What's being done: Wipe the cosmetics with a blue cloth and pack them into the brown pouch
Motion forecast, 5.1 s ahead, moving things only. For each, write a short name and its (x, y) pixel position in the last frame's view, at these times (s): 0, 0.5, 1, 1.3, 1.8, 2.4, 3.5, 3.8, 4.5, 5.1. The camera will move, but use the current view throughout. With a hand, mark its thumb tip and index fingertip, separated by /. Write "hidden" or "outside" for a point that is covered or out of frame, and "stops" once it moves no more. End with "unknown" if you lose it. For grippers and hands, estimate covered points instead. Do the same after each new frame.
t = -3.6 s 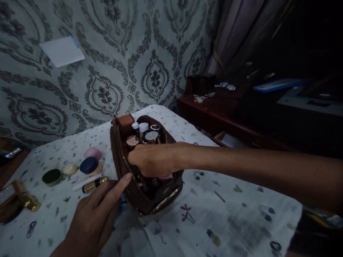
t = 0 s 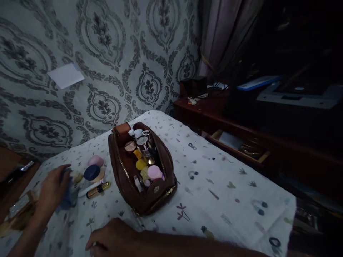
blue cloth: (68, 196) (65, 200) (61, 204) (56, 207) (64, 218) (53, 248) (39, 235) (73, 223) (68, 220) (66, 238)
cream jar with navy lid: (94, 174) (95, 171) (93, 173) (89, 179) (76, 207) (68, 232) (81, 221) (90, 219) (85, 220) (90, 226)
left hand: (68, 170)/(69, 169) (98, 169)/(92, 163) (97, 175)/(93, 165) (91, 183)/(86, 170) (75, 216)/(71, 204) (50, 226)/(61, 218) (37, 240)/(50, 223) (65, 222)/(80, 212) (58, 220)/(71, 210) (72, 239)/(76, 217)
right hand: (91, 254)/(84, 249) (93, 252)/(83, 249) (96, 245)/(83, 247) (101, 231)/(91, 230) (102, 223)/(95, 213) (97, 232)/(85, 219) (76, 234)/(84, 208) (74, 241)/(78, 210) (68, 238)/(84, 201) (82, 246)/(81, 203)

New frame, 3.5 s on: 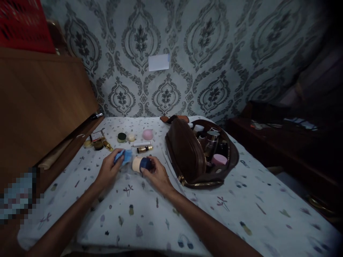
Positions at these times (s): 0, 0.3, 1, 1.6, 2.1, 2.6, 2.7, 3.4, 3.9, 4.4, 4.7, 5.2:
blue cloth: (124, 156) (144, 162) (140, 159) (139, 167) (133, 159) (130, 160) (129, 160) (141, 167) (139, 163) (135, 164) (135, 163) (136, 161)
cream jar with navy lid: (141, 165) (150, 166) (146, 166) (147, 171) (141, 174) (143, 170) (143, 169) (151, 165) (142, 172) (140, 170) (142, 169) (140, 173)
left hand: (126, 158)/(129, 154) (143, 158)/(147, 158) (137, 155)/(140, 154) (145, 170)/(146, 160) (136, 158)/(137, 157) (127, 147)/(135, 152) (125, 146)/(131, 150) (142, 168)/(146, 157) (138, 160)/(141, 164) (136, 152)/(137, 162) (136, 154)/(137, 161) (134, 161)/(139, 160)
right hand: (142, 170)/(145, 158) (142, 172)/(145, 156) (142, 168)/(146, 154) (142, 179)/(147, 153) (139, 181)/(140, 167) (139, 178)/(143, 164) (139, 177)/(143, 163) (143, 167)/(145, 162) (137, 178)/(140, 164) (144, 176)/(139, 162) (139, 176)/(143, 162) (143, 163)/(141, 176)

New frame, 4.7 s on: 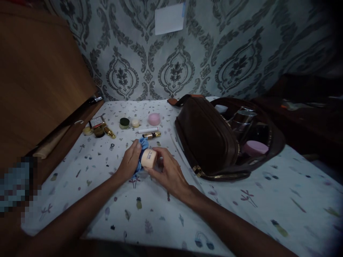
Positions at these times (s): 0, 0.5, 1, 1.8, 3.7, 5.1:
blue cloth: (141, 153) (142, 150) (138, 144) (143, 144) (144, 153) (156, 164)
cream jar with navy lid: (149, 158) (148, 164) (141, 164) (149, 153) (150, 164) (174, 141)
left hand: (141, 142)/(143, 150) (140, 150)/(145, 148) (131, 138)/(133, 153) (152, 158)/(148, 144) (143, 156)/(146, 150) (163, 119)/(164, 132)
right hand: (146, 167)/(151, 151) (151, 153)/(148, 166) (141, 173)/(139, 167) (153, 154)/(149, 151) (149, 159)/(153, 158) (171, 153)/(169, 126)

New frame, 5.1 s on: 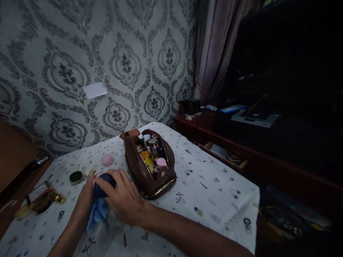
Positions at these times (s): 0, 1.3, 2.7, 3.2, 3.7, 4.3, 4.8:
blue cloth: (98, 213) hidden hidden (131, 173) (98, 177) (105, 186) (111, 194)
cream jar with navy lid: (104, 185) (137, 139) (139, 145) (139, 143) (139, 143) (139, 143) hidden
slim gold and black cosmetic bottle: (105, 179) (105, 179) (105, 179) (105, 179) (106, 177) (116, 192) (120, 193)
left hand: (95, 169)/(105, 176) (130, 169)/(136, 158) (132, 172)/(137, 158) (133, 173)/(135, 159) (97, 178)/(101, 172) (106, 188)/(109, 188) (107, 192)/(112, 189)
right hand: (104, 196)/(94, 177) (136, 142)/(134, 130) (140, 144)/(134, 140) (135, 191)/(136, 195) (123, 207)/(117, 207) (119, 193)/(115, 182) (111, 197)/(115, 194)

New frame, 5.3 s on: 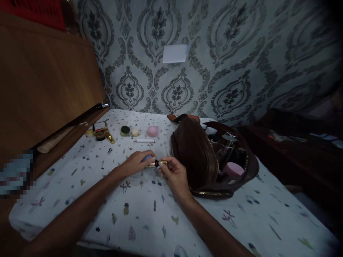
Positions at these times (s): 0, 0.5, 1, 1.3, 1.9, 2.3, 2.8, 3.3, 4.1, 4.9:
blue cloth: (147, 158) (149, 165) (153, 164) (149, 167) (151, 163) (146, 170) (144, 172) (145, 170) (143, 165) (145, 165)
slim gold and black cosmetic bottle: (158, 163) (160, 160) (161, 162) (157, 160) (157, 165) (153, 168) (154, 172) (154, 170) (156, 166) (154, 166)
left hand: (156, 160)/(155, 162) (158, 158)/(154, 163) (162, 167)/(163, 161) (158, 158)/(158, 158) (151, 149)/(154, 147) (154, 152)/(149, 160) (153, 150)/(145, 161) (153, 150)/(147, 161) (153, 153)/(150, 158) (154, 152)/(150, 158)
right hand: (158, 162)/(161, 161) (162, 160)/(161, 156) (163, 158)/(162, 164) (157, 164)/(158, 161) (157, 164)/(154, 164) (153, 167)/(153, 162) (152, 177)/(153, 164) (152, 172)/(153, 163) (154, 174)/(156, 161) (155, 168)/(154, 164)

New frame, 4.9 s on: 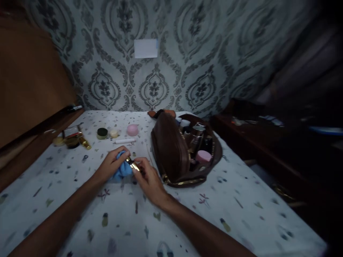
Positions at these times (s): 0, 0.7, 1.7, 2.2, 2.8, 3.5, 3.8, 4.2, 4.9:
blue cloth: (123, 166) (125, 166) (119, 175) (119, 172) (121, 171) (124, 168) (124, 167) (124, 168) (123, 171)
slim gold and black cosmetic bottle: (133, 166) (134, 167) (126, 170) (127, 168) (127, 165) (131, 162) (134, 162) (133, 161) (134, 165)
left hand: (131, 151)/(128, 158) (132, 150)/(129, 157) (123, 151)/(118, 163) (121, 150)/(120, 162) (124, 150)/(125, 156) (128, 148)/(128, 155) (130, 150)/(128, 154) stops
right hand: (134, 168)/(133, 163) (131, 175)/(132, 168) (122, 178)/(128, 166) unknown

